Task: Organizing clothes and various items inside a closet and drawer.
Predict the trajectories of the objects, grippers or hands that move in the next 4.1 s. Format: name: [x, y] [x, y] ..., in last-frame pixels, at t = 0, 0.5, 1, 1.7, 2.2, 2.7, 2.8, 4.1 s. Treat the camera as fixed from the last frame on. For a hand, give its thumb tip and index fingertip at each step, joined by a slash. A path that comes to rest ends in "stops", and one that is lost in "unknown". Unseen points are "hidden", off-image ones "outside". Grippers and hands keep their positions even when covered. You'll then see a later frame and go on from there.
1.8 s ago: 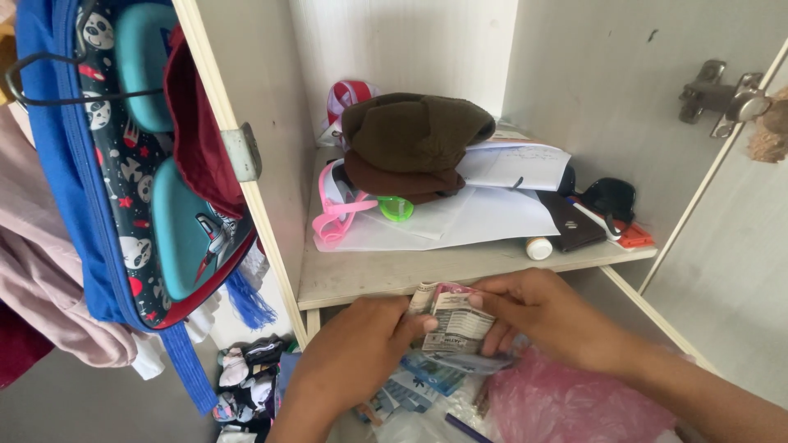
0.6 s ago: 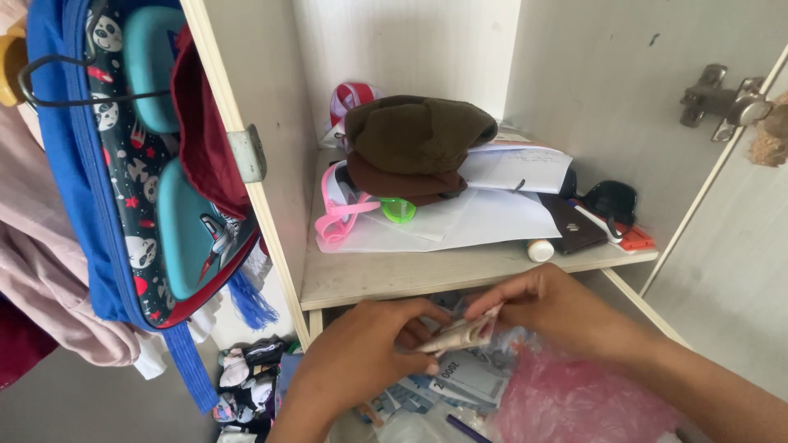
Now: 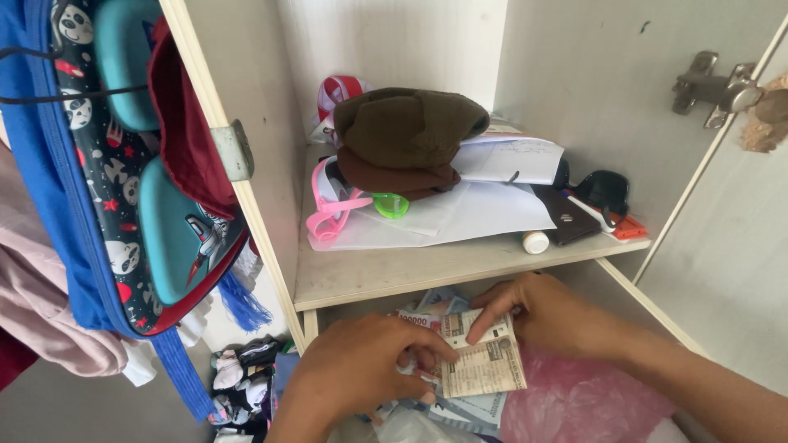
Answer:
stack of banknotes: [468, 352] [466, 356] [466, 356] [448, 364] [422, 341] [413, 359] [415, 356] [414, 365]
left hand: [427, 406]/[445, 361] [428, 409]/[447, 374] [424, 408]/[443, 374] [426, 360]/[431, 310] [381, 329]/[392, 308] [407, 313]/[392, 331] [410, 308]/[396, 325] [380, 342]/[395, 317]
right hand: [502, 336]/[465, 335] [499, 337]/[462, 335] [498, 335]/[462, 334] [469, 374]/[430, 318] [480, 362]/[428, 333] [430, 412]/[400, 328] [433, 405]/[403, 323] [451, 407]/[411, 314]

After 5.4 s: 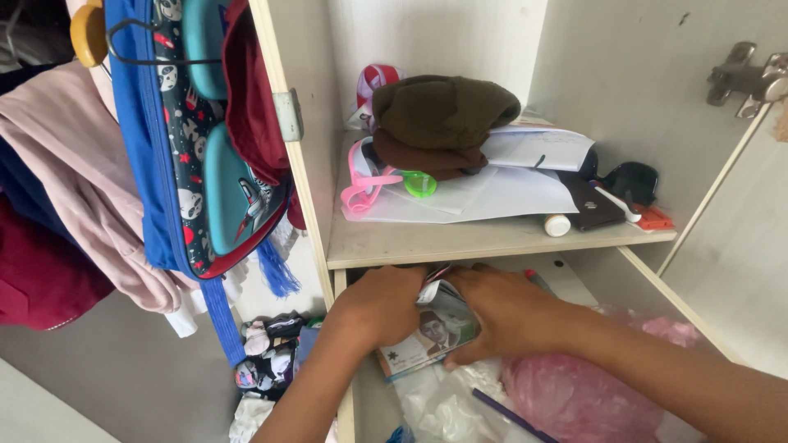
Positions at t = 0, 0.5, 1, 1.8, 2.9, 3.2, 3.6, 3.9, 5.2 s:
stack of banknotes: [431, 325] [436, 326] [456, 323] [454, 315] [453, 306] [463, 286] [464, 301] [463, 305] [471, 235]
pink plastic bag: [585, 394] [585, 394] [585, 394] [585, 394] [585, 394] [585, 394] [585, 394] [585, 394] [608, 378]
left hand: [406, 308]/[416, 294] [409, 314]/[431, 285] [416, 382]/[448, 278] [413, 306]/[424, 291] [408, 336]/[434, 301] [424, 296]/[419, 282] [437, 333]/[433, 294] [441, 325]/[442, 279] [548, 414]/[556, 376]
right hand: [456, 369]/[438, 284] [473, 359]/[435, 291] [496, 360]/[446, 305] [495, 349]/[452, 290] [479, 329]/[448, 291] [492, 327]/[462, 280] [495, 323]/[477, 284] [477, 324]/[467, 277] [492, 237]/[480, 228]

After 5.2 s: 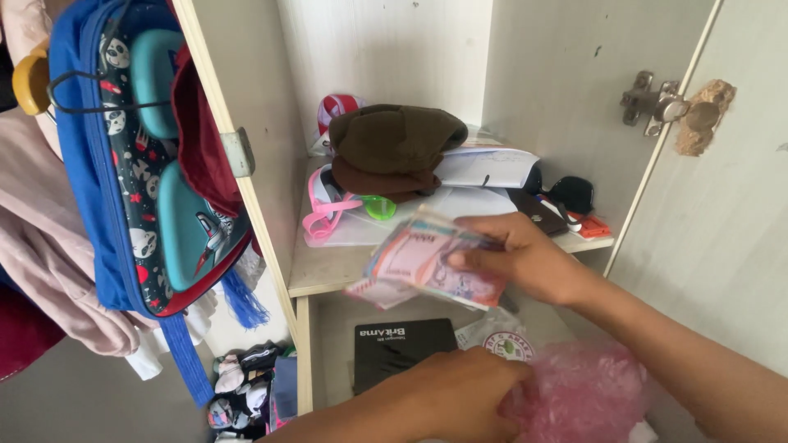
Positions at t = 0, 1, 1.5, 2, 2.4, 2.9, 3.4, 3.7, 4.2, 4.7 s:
stack of banknotes: [433, 260] [474, 203] [504, 187] [472, 193] [430, 216] [446, 199] [449, 208] [475, 176] [506, 156] [471, 184]
pink plastic bag: [579, 394] [463, 338] [461, 358] [459, 350] [437, 367] [430, 363] [467, 340] [481, 302] [458, 273] [442, 320]
left hand: [514, 436]/[522, 395] [427, 284]/[436, 268] [430, 282]/[437, 257] [416, 258]/[416, 259] [392, 235]/[397, 233] [390, 224]/[392, 227] [408, 241]/[420, 243] [420, 254]/[427, 266] [393, 280]/[404, 249] [420, 281]/[402, 283]
right hand: [453, 261]/[443, 252] [487, 207]/[479, 182] [512, 188]/[489, 184] [484, 191]/[461, 182] [454, 214]/[418, 223] [466, 202]/[425, 222] [471, 205]/[436, 221] [494, 177]/[449, 194] [520, 162]/[481, 175] [488, 188]/[439, 198]

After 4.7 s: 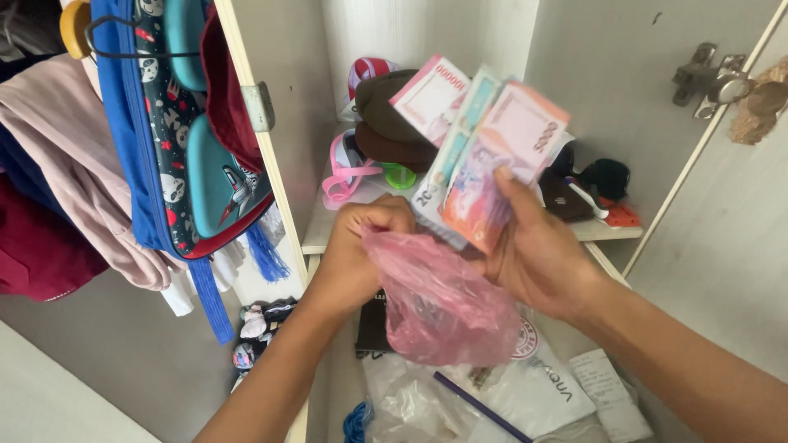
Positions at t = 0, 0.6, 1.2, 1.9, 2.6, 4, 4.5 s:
stack of banknotes: [490, 160] [454, 189] [454, 191] [463, 255] hidden hidden hidden
pink plastic bag: [441, 302] [402, 294] [406, 268] [448, 262] [464, 299] [458, 246] [478, 264]
left hand: [425, 258]/[406, 259] [401, 215]/[402, 184] [392, 205]/[389, 181] [372, 194]/[364, 193] [474, 309]/[449, 179] [410, 272]/[407, 250] [406, 264]/[435, 246]
right hand: [507, 166]/[454, 173] [463, 210]/[428, 207] [447, 238]/[436, 219] [485, 271]/[478, 252] [470, 201]/[465, 219] [473, 275]/[482, 258] [457, 255]/[452, 237]

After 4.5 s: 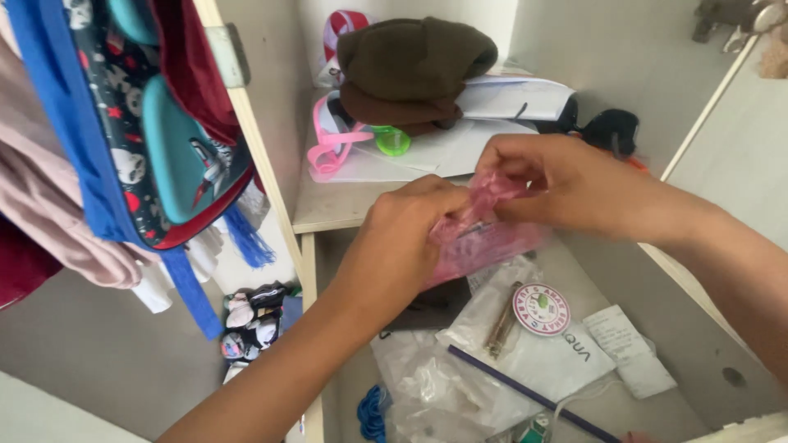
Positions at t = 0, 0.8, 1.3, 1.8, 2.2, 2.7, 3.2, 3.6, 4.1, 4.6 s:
pink plastic bag: [483, 231] [202, 270] outside stops
left hand: [438, 227]/[471, 203] [169, 356]/[172, 330] outside outside outside outside outside outside outside outside
right hand: [492, 214]/[484, 195] [632, 430]/[623, 377] outside outside outside outside outside outside outside outside

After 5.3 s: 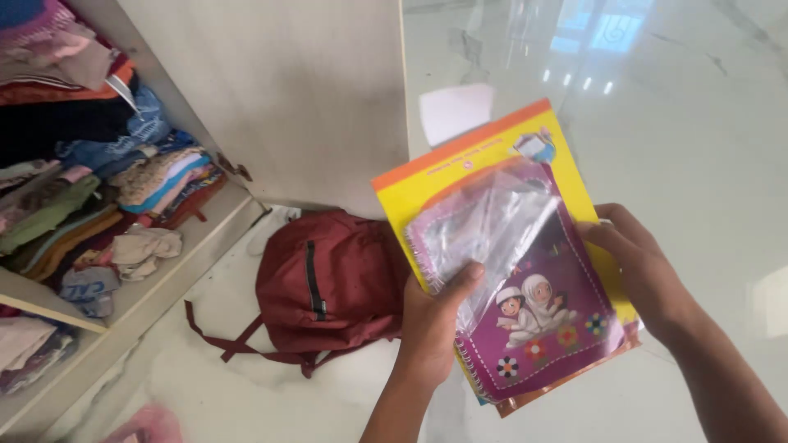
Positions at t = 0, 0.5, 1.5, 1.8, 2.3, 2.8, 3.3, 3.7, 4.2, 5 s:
stack of purple and yellow notebooks: [507, 261] hidden hidden hidden hidden hidden outside outside outside outside
left hand: [476, 269]/[465, 243] outside unknown
right hand: [589, 224]/[572, 225] [394, 22]/[384, 34] unknown

